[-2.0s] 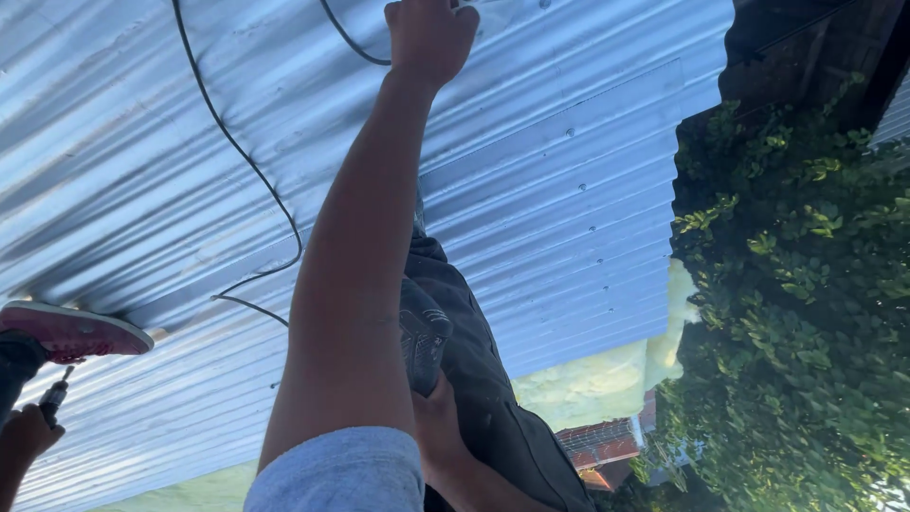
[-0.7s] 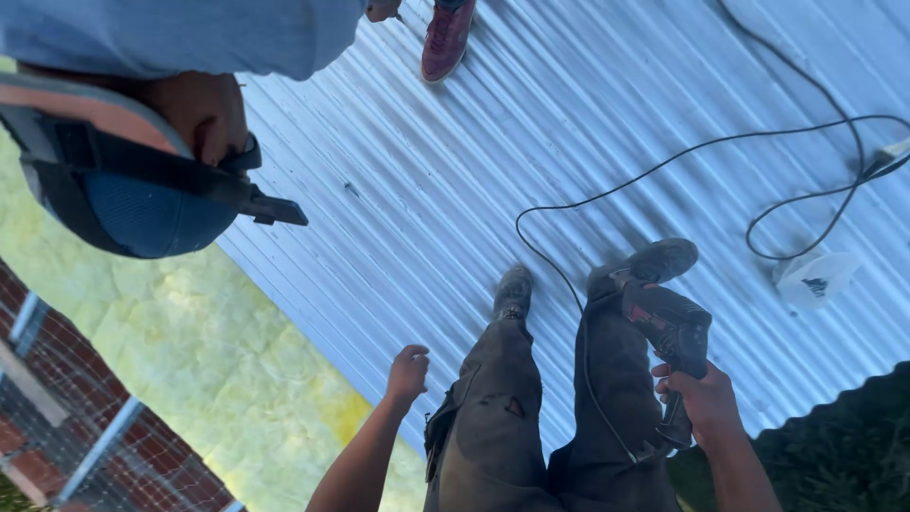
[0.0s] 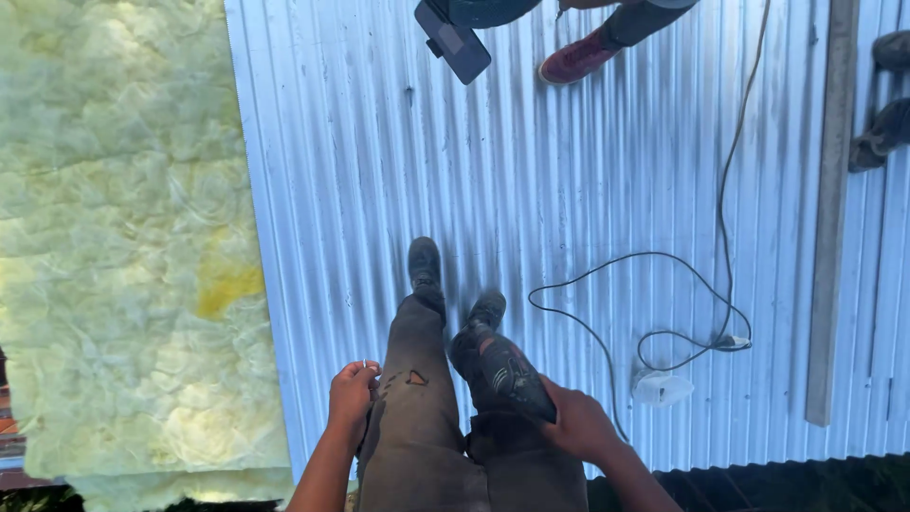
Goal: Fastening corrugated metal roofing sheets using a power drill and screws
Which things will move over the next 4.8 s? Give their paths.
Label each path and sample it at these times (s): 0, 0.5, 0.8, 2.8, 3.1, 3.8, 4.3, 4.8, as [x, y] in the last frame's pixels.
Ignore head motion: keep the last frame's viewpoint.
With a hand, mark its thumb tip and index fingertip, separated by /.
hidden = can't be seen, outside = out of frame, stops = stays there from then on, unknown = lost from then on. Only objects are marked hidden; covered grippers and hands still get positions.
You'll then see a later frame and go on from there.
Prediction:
black and red corded power drill: [512, 378] [451, 390] [372, 340] [232, 119] [225, 105] [168, 32] [200, 89] [202, 41]
metal roofing screw: [373, 367] [392, 359] [311, 321] [207, 55] [193, 56] [186, 51] [198, 48] outside
left hand: [375, 368]/[378, 366] [391, 352]/[400, 354] [324, 324]/[322, 322] [206, 55]/[213, 66] [208, 57]/[209, 60] [195, 55]/[211, 59] [206, 55]/[208, 62] outside
right hand: [547, 424]/[537, 373] [479, 436]/[473, 389] [392, 391]/[397, 336] unknown

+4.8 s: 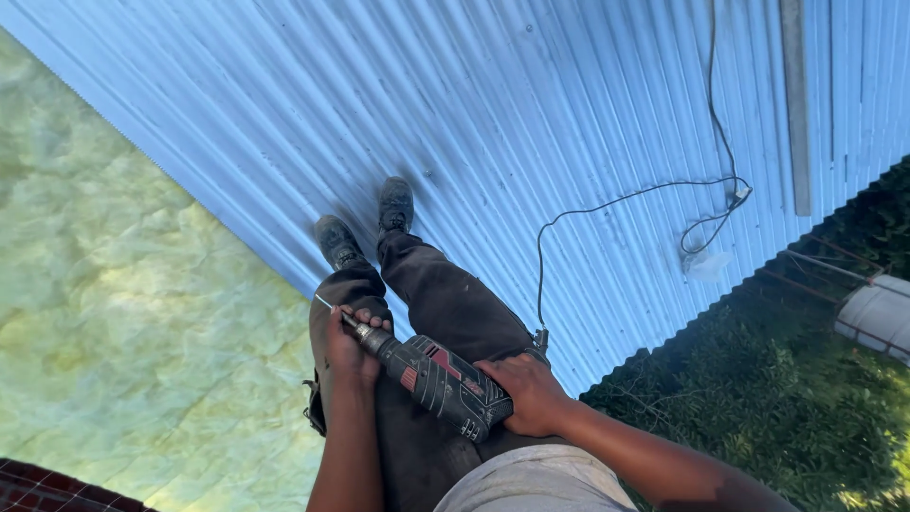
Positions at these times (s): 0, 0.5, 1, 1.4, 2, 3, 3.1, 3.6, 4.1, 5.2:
black and red corded power drill: [444, 384] [419, 370] [432, 341] [505, 283] [595, 231] [607, 219] [604, 227] [567, 274] [559, 289] [480, 328]
metal roofing screw: [324, 302] [326, 284] [327, 263] [395, 243] [456, 198] [470, 190] [465, 197] [430, 256] [430, 273] [360, 327]
left hand: [338, 302]/[348, 311] [338, 291]/[348, 291] [341, 271]/[352, 267] [406, 246]/[416, 241] [470, 206]/[479, 200] [482, 195]/[491, 190] [478, 201]/[487, 196] [446, 259]/[456, 254] [443, 277]/[452, 271] [366, 324]/[377, 318]
right hand: [493, 409]/[471, 365] [465, 405]/[450, 356] [490, 369]/[461, 321] [558, 286]/[524, 250] [673, 210]/[626, 182] [675, 204]/[632, 181] [668, 211]/[626, 188] [640, 262]/[586, 236] [633, 273]/[573, 247] [543, 311]/[485, 281]

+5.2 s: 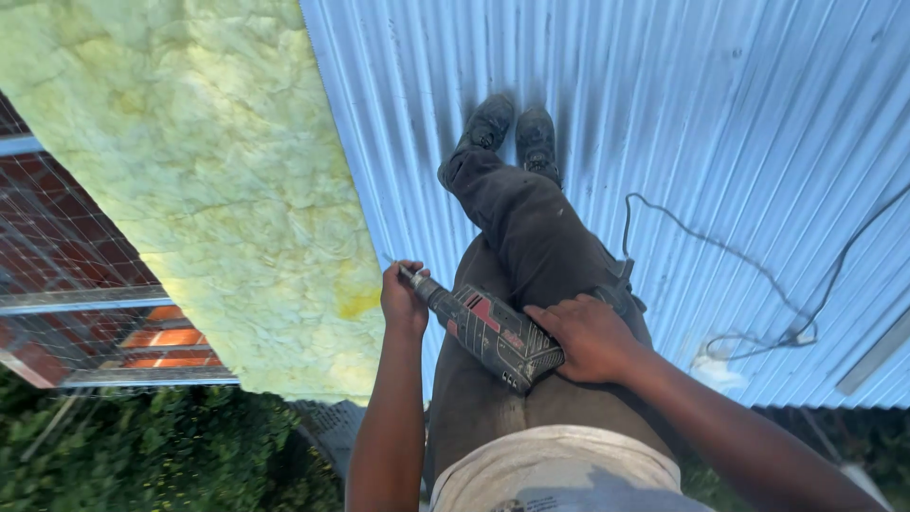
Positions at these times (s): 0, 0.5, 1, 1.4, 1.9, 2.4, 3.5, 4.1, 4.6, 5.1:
black and red corded power drill: [493, 336] [474, 225] [475, 163] [468, 156] [466, 157] [466, 154] [447, 114] [446, 115] [450, 110] [451, 109]
metal roofing screw: [391, 260] [433, 124] [473, 114] [465, 116] [463, 118] [460, 116] [455, 79] stops
left hand: [397, 260]/[409, 261] [436, 118]/[449, 125] [469, 105]/[478, 112] [462, 100]/[474, 106] [462, 103]/[471, 110] [460, 100]/[470, 107] [450, 119]/[427, 108] [450, 129]/[428, 113] [455, 115]/[433, 101] [454, 110]/[433, 96]
right hand: [560, 365]/[527, 305] [492, 276]/[510, 217] [473, 191]/[495, 163] [464, 177]/[486, 151] [465, 172]/[486, 148] [467, 173]/[486, 148] [446, 155]/[466, 139] [440, 164]/[464, 150] [443, 157]/[467, 144] [438, 152]/[464, 143]

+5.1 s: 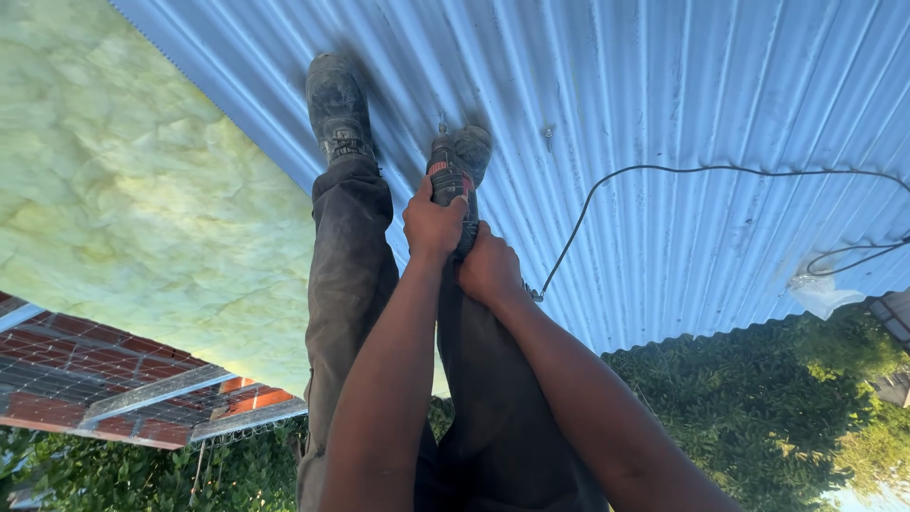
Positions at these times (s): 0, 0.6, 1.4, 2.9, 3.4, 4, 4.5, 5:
black and red corded power drill: [452, 189] [447, 179] [449, 168] [550, 369] [582, 395] [695, 429] [706, 417] [688, 406]
metal roofing screw: [442, 118] [435, 111] [440, 111] [412, 105] stops
left hand: [458, 194]/[423, 174] [459, 191]/[423, 172] [459, 182]/[426, 158] [380, 355]/[354, 333] [533, 311]/[516, 291] [783, 308]/[768, 287] [708, 386]/[696, 375] outside/[704, 475]
right hand: [456, 256]/[482, 221] [461, 253]/[481, 216] [453, 236]/[477, 206] [542, 414]/[549, 382] [575, 445]/[575, 412] [694, 486]/[686, 451] [706, 456]/[703, 429] [690, 450]/[696, 425]

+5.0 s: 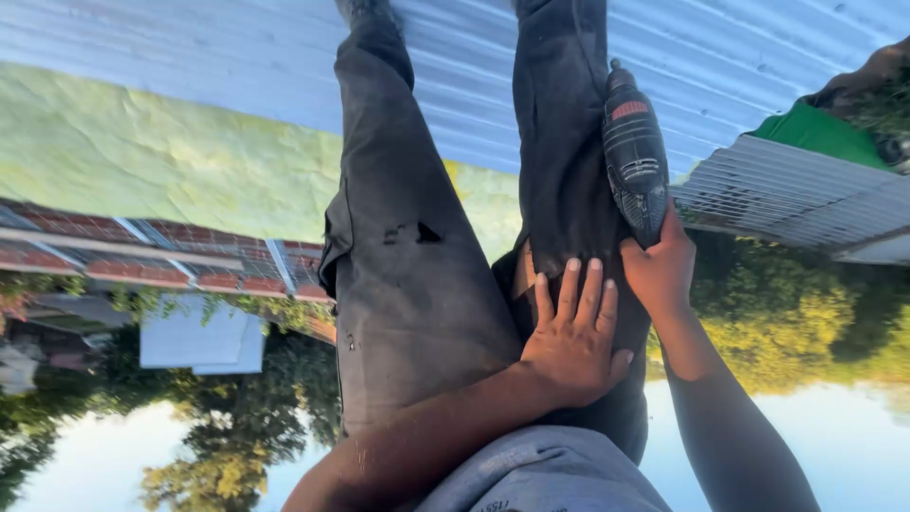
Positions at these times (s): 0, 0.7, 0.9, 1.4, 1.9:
black and red corded power drill: [634, 156] [633, 144] [626, 157] [733, 163] [845, 164]
left hand: [628, 352]/[606, 278] [606, 350]/[597, 271] [571, 293]/[562, 236] [471, 168]/[451, 149] [513, 205]/[502, 187]
right hand: [638, 238]/[674, 188] [627, 231]/[660, 181] [621, 232]/[656, 175] [722, 243]/[749, 176] [828, 226]/[840, 200]

